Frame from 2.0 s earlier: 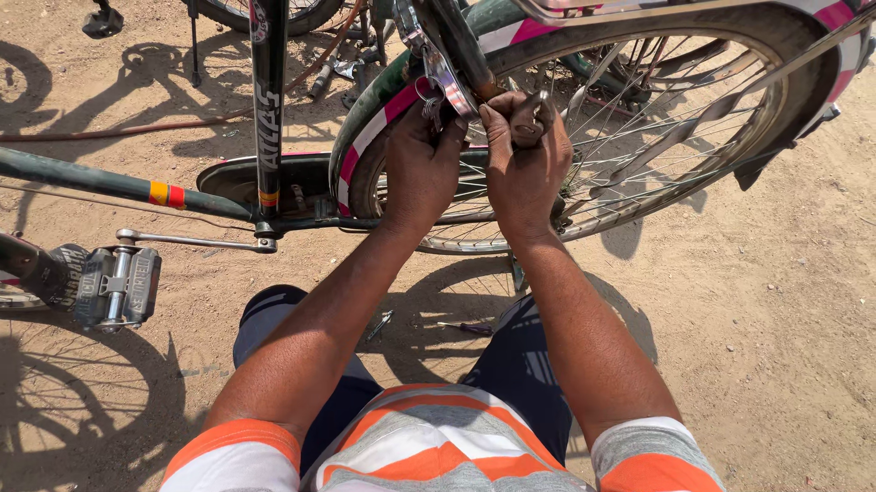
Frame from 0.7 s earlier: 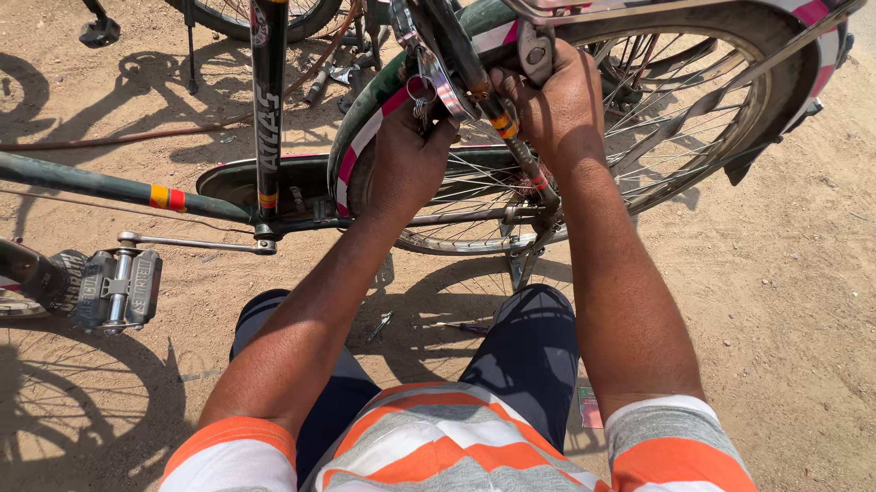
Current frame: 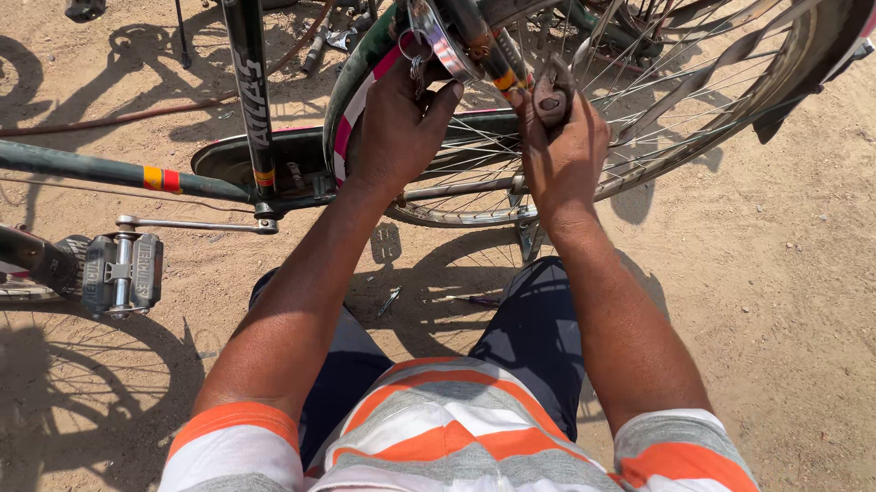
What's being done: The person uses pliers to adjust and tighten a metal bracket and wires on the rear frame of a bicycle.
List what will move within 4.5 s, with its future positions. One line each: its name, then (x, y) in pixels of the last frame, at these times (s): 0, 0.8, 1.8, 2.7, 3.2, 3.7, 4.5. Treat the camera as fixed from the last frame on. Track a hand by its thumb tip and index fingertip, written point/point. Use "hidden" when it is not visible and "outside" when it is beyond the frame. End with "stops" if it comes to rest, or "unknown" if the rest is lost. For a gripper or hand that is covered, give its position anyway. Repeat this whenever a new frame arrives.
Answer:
metal pliers: (550, 98) (471, 122) (583, 83) (544, 37) (507, 51) (580, 14) (563, 19)
left hand: (455, 90)/(447, 65) (469, 80)/(453, 60) (470, 52)/(458, 50) (467, 72)/(457, 52) (461, 78)/(459, 62) (461, 71)/(455, 65) (459, 71)/(460, 67)
right hand: (510, 102)/(525, 105) (467, 138)/(457, 139) (590, 113)/(582, 107) (516, 51)/(522, 51) (494, 58)/(504, 50) (519, 33)/(550, 0) (508, 24)/(521, 19)

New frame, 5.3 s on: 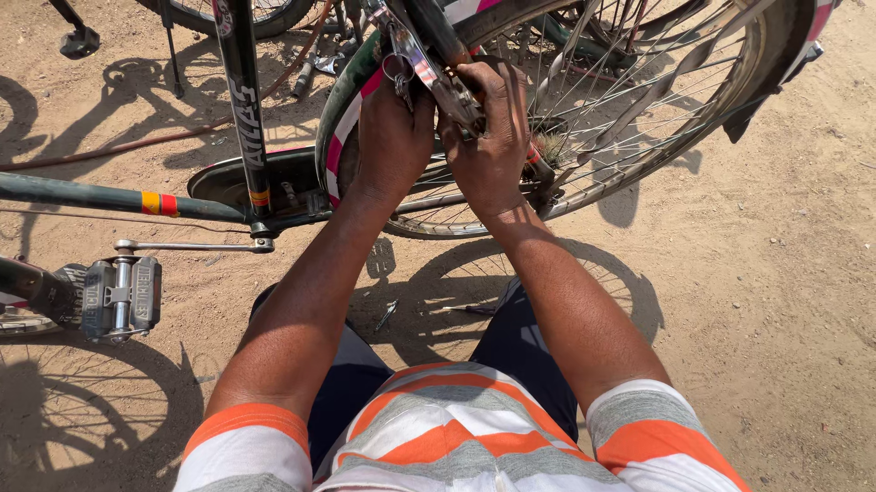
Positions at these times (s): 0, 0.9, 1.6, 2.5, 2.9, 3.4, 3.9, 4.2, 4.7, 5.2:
metal pliers: (452, 96) (462, 64) (482, 14) (537, 82) (431, 271) (445, 329) (453, 326) (447, 321) (427, 310) (427, 310)
perforated metal bracket strip with bolt: (386, 316) (386, 316) (386, 316) (386, 316) (386, 316) (386, 316) (378, 307) (374, 302) (366, 294) (397, 318)
left hand: (428, 87)/(421, 76) (434, 91)/(432, 86) (440, 76)/(437, 65) (430, 252)/(412, 268) (358, 288)/(356, 291) (366, 304)/(363, 303) (397, 306)/(391, 307) (383, 295)/(371, 293) (369, 306)/(366, 296) (397, 330)/(396, 319)
right hand: (444, 105)/(464, 67) (466, 80)/(471, 62) (444, 68)/(473, 21) (510, 94)/(512, 84) (460, 278)/(462, 274) (468, 331)/(471, 331) (481, 329)/(482, 332) (469, 328)/(468, 325) (379, 293)/(380, 298) (404, 329)/(406, 324)

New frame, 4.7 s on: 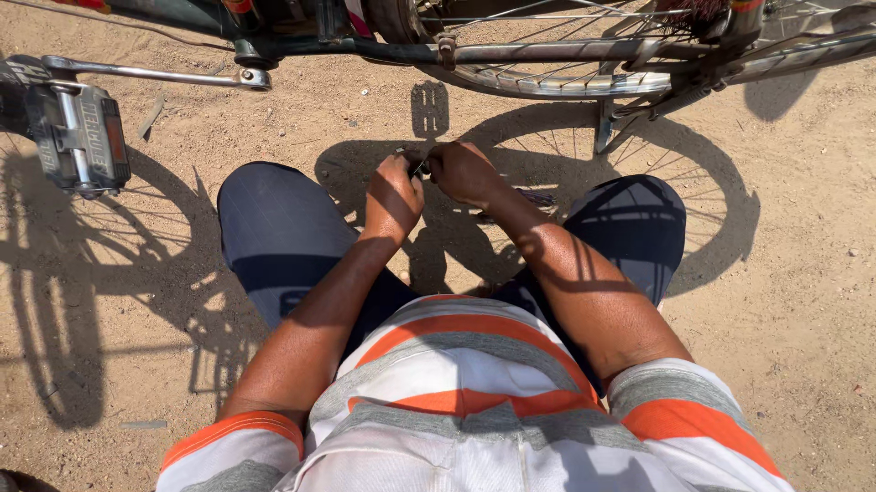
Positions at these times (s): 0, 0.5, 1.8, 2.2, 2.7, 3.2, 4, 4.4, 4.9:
perforated metal bracket strip with bolt: (415, 164) (445, 202) (450, 197) (455, 193) (431, 179) (443, 175) (459, 182) stops
left hand: (416, 177)/(415, 165) (444, 214)/(444, 201) (457, 193)/(458, 190) (459, 198)/(458, 195) (436, 169)/(426, 167) (433, 171)/(434, 159) (460, 193)/(464, 166) stops
right hand: (431, 164)/(431, 169) (452, 212)/(455, 206) (464, 179)/(454, 176) (470, 180)/(459, 181) (508, 169)/(509, 165) (503, 161)/(500, 158) (470, 177)/(472, 168) (487, 168)/(480, 161) (472, 171)/(479, 165)

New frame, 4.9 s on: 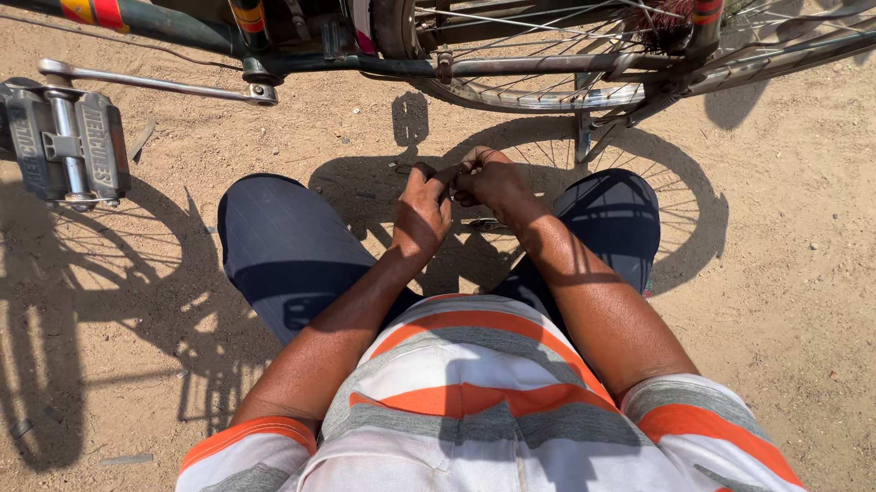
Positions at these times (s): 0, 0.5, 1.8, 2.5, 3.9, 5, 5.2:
perforated metal bracket strip with bolt: (448, 186) (445, 183) (444, 202) (437, 208) (473, 185) (460, 161) (460, 171)
flat perforated metal strip: hidden hidden hidden hidden (398, 181) (378, 175) (383, 197)
left hand: (444, 197)/(451, 169) (438, 196)/(444, 171) (445, 193)/(452, 186) (428, 207)/(435, 196) (401, 189)/(392, 180) (409, 186)/(407, 175) (449, 204)/(453, 182)
right hand: (453, 176)/(459, 170) (460, 177)/(459, 181) (454, 185)/(450, 192) (444, 189)/(441, 197) (471, 178)/(473, 181) (459, 158)/(464, 161) (458, 177)/(463, 182)

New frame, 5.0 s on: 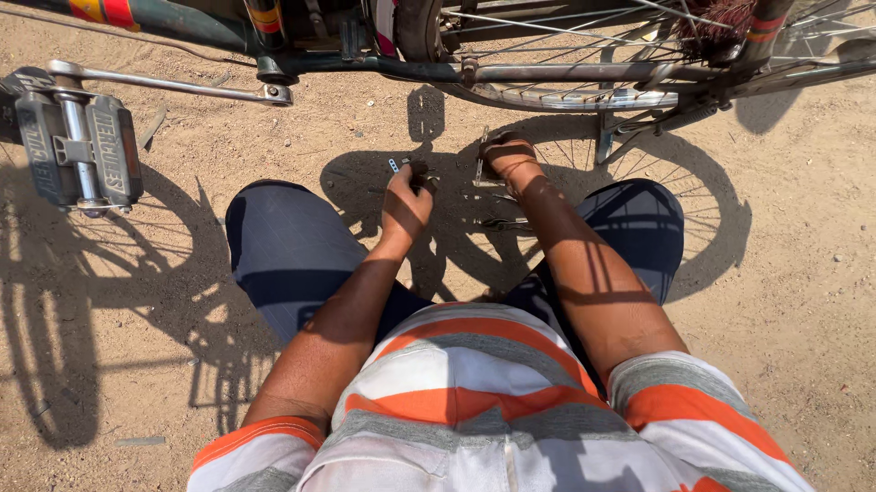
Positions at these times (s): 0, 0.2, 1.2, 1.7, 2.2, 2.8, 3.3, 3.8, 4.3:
perforated metal bracket strip with bolt: (480, 154) (479, 167) (471, 206) (525, 105) outside outside outside outside outside
flat perforated metal strip: (394, 168) (398, 191) (398, 191) (398, 191) (398, 191) (398, 191) hidden hidden hidden
left hand: (426, 180)/(424, 168) (466, 201)/(471, 178) (456, 219)/(459, 211) (531, 114)/(534, 107) outside outside outside outside outside
right hand: (480, 151)/(485, 154) (477, 173)/(481, 178) unknown

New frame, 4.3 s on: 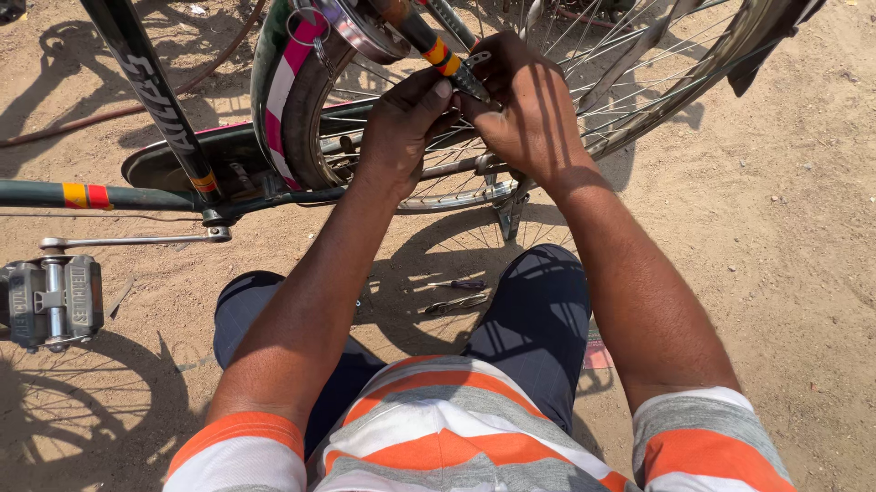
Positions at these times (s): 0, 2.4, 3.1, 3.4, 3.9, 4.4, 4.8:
metal pliers: (457, 303) (444, 307) (520, 215) (551, 74) (503, 65) (485, 49) (504, 58)
perforated metal bracket strip with bolt: (474, 61) hidden (501, 79) (502, 81) (504, 83) (495, 78) (495, 86)
left hand: (444, 85)/(453, 75) (456, 111)/(460, 108) (502, 90)/(502, 74) (503, 93)/(501, 53) (502, 98)/(495, 60) (496, 97)/(495, 69) (493, 98)/(492, 83)
right hand: (460, 98)/(480, 52) (439, 312)/(436, 311) (522, 238)/(536, 255) (638, 90)/(609, 49) (600, 34)/(585, 29) (563, 29)/(575, 10) (584, 43)/(613, 37)

